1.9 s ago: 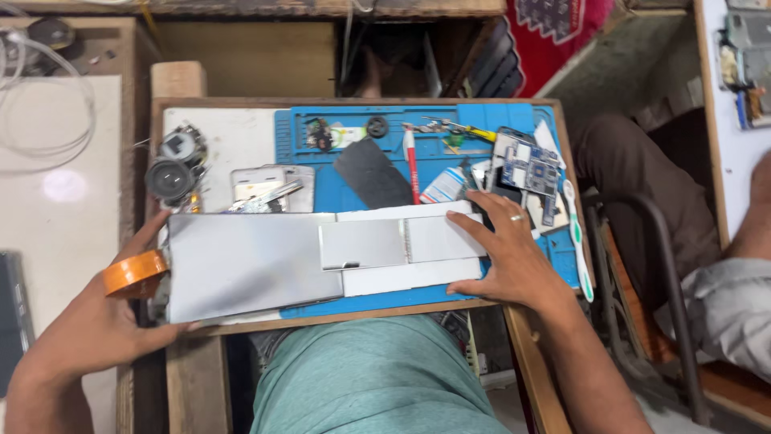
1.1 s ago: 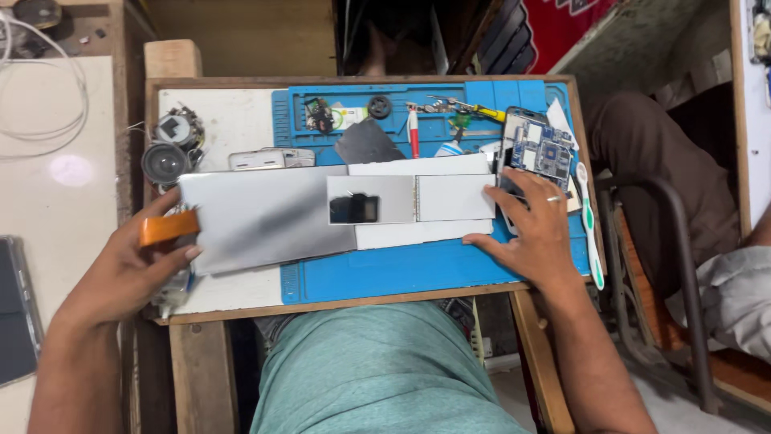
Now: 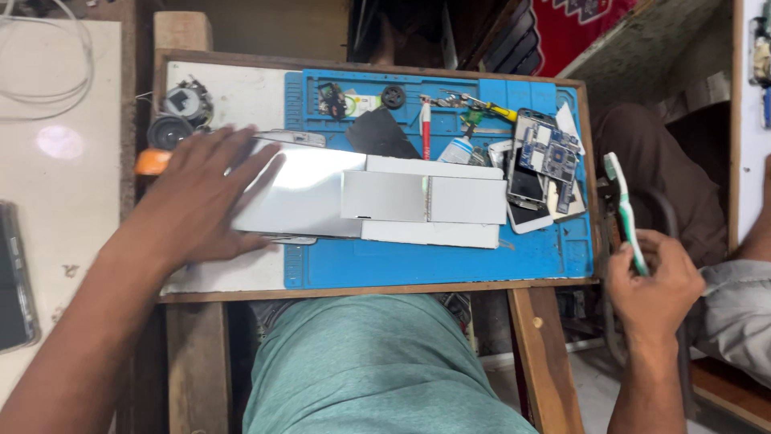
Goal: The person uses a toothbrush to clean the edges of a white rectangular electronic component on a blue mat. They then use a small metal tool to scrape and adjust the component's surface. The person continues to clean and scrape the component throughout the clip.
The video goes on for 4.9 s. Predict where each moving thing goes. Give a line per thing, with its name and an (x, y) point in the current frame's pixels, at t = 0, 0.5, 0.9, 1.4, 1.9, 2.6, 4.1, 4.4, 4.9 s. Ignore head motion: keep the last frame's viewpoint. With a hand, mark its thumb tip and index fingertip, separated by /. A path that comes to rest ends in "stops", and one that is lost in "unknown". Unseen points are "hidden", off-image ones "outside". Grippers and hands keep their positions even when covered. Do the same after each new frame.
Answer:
white and silver display panel assembly with orange flex cable: (349, 195) (366, 208) (366, 208) (366, 208) (366, 208) (366, 208) (366, 208) (366, 208) (378, 213)
green and white toothbrush: (626, 215) (429, 265) (425, 276) (478, 282) (491, 279) (505, 285) (506, 276) (567, 265) (615, 223)
left hand: (269, 246)/(273, 145) (289, 256)/(282, 157) (332, 278)/(347, 207) (363, 289)/(380, 249) (369, 290)/(379, 246) (368, 295)/(381, 247) (366, 295)/(367, 255) (400, 277)/(415, 200) (414, 256)/(439, 162)
right hand: (626, 247)/(633, 241) (458, 297)/(445, 272) (454, 304)/(440, 283) (502, 309)/(493, 291) (514, 311)/(502, 288) (524, 314)/(519, 298) (528, 296)/(518, 277) (556, 271)/(562, 247) (580, 249)/(592, 237)

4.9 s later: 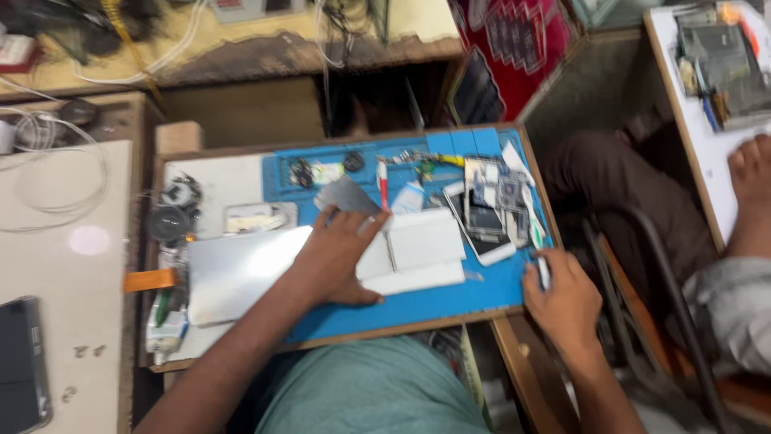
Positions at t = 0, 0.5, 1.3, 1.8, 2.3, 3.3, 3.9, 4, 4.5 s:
white and silver display panel assembly with orange flex cable: (328, 268) (320, 258) (322, 261) (323, 263) (325, 264) (310, 262) (332, 256) stops
green and white toothbrush: (537, 239) (521, 228) stops
small metal scraper blade: (473, 276) (473, 276) (471, 273) (469, 277) (469, 273) (454, 277) (427, 267) (417, 265) (407, 285)
left hand: (375, 301)/(381, 212) (378, 298)/(381, 206) (405, 270)/(399, 222) (405, 277)/(412, 226) (406, 284)/(421, 229) (381, 298)/(389, 213) (383, 296)/(381, 207) (378, 294)/(379, 206) (383, 289)/(376, 212)
right hand: (530, 267)/(540, 254) (482, 273)/(486, 260) (472, 281)/(478, 274) (470, 282)/(475, 276) (475, 281)/(474, 267) (460, 278)/(460, 273) (434, 277)/(437, 268) (426, 274)/(428, 266) (415, 294)/(418, 291)

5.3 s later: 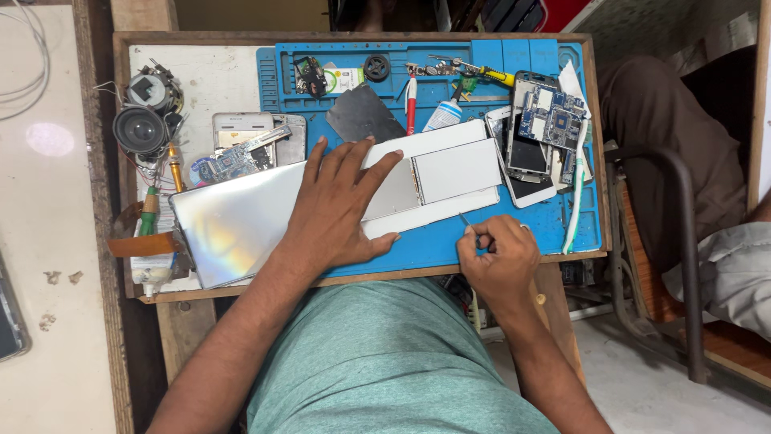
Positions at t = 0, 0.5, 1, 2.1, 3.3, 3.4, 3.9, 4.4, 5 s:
small metal scraper blade: (466, 223) (501, 214) (443, 234) (492, 212) (444, 227) (445, 227) (436, 229) (483, 214) (503, 213)
right hand: (470, 229)/(475, 237) (501, 219)/(506, 224) (448, 240)/(453, 249) (495, 215)/(502, 224) (449, 234)/(455, 243) (451, 233)/(458, 244) (442, 234)/(446, 241) (483, 219)/(487, 228) (503, 217)/(510, 225)

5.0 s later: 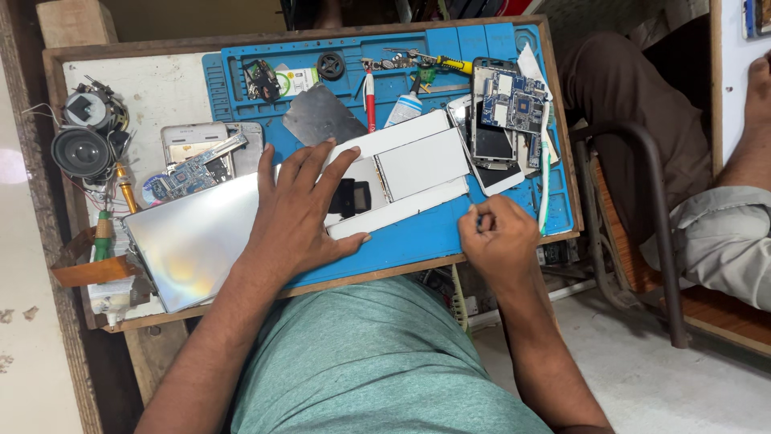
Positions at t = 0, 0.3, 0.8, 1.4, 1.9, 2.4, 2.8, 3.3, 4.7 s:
small metal scraper blade: (471, 204) (465, 207) (415, 225) (371, 254) (366, 247) (356, 253) (355, 254) (365, 246) (470, 211)
left hand: (362, 244)/(351, 152) (363, 244)/(352, 149) (367, 251)/(360, 144) (337, 255)/(334, 155) (336, 254)/(335, 158) (329, 257)/(339, 161) (335, 255)/(331, 160) (336, 255)/(337, 168) (355, 253)/(332, 163)
right hand: (471, 207)/(478, 215) (474, 210)/(479, 219) (424, 230)/(425, 224) (374, 263)/(373, 251) (366, 255)/(372, 251) (358, 262)/(361, 257) (357, 260)/(361, 258) (368, 252)/(376, 258) (469, 215)/(471, 213)

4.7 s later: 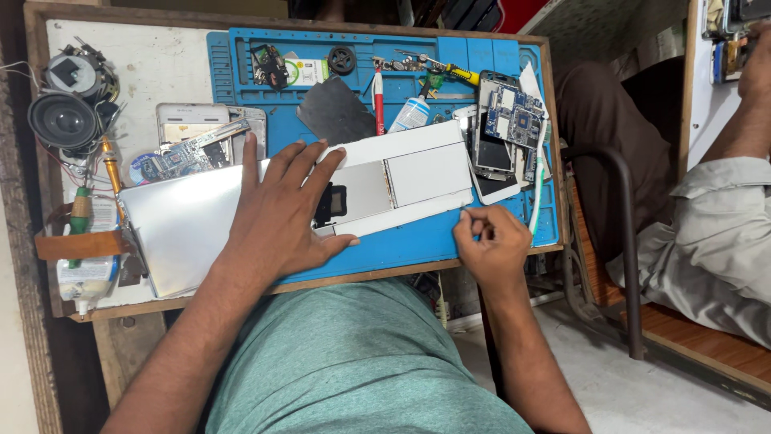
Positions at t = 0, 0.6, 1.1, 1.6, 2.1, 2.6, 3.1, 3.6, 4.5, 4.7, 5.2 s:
small metal scraper blade: (464, 210) (471, 203) (465, 203) (476, 199) (433, 218) (463, 205) (454, 209) (386, 239) (368, 238) (374, 230) (364, 223)
left hand: (351, 246)/(334, 153) (354, 243)/(332, 152) (353, 241)/(330, 151) (353, 242)/(332, 152) (354, 242)/(332, 153) (355, 243)/(332, 154) (355, 246)/(336, 152) (335, 254)/(340, 157) (334, 246)/(344, 163) (362, 255)/(357, 198) (357, 237)/(353, 224)
right hand: (462, 214)/(465, 212) (470, 206)/(475, 204) (461, 210)/(466, 208) (474, 204)/(478, 205) (435, 223)/(440, 219) (463, 211)/(466, 210) (455, 216)/(461, 207) (391, 250)/(386, 231) (377, 244)/(377, 236) (383, 237)/(381, 228) (373, 231)/(374, 221)

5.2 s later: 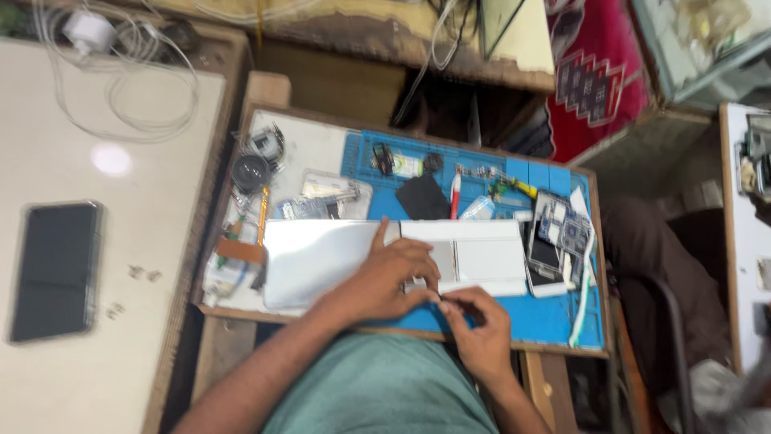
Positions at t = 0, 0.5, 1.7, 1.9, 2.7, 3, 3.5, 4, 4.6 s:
white and silver display panel assembly with orange flex cable: (395, 262) (395, 262) (417, 267) (413, 268) (402, 259) stops
small metal scraper blade: (438, 297) (452, 295) (484, 300) (489, 299) (503, 294) (451, 306) (427, 300) (435, 299) (434, 300)
left hand: (434, 303)/(432, 293) (421, 290)/(418, 284) (408, 312)/(433, 225) (404, 310)/(424, 227) (416, 305)/(419, 231) (418, 304)/(428, 228) (408, 300)/(430, 222) stops
right hand: (445, 305)/(447, 297) (457, 304)/(459, 296) (488, 306)/(493, 302) (492, 307)/(498, 301) (502, 306)/(507, 301) (457, 314)/(461, 308) (428, 309)/(432, 306) (435, 305)/(440, 309) (434, 308)/(438, 307)

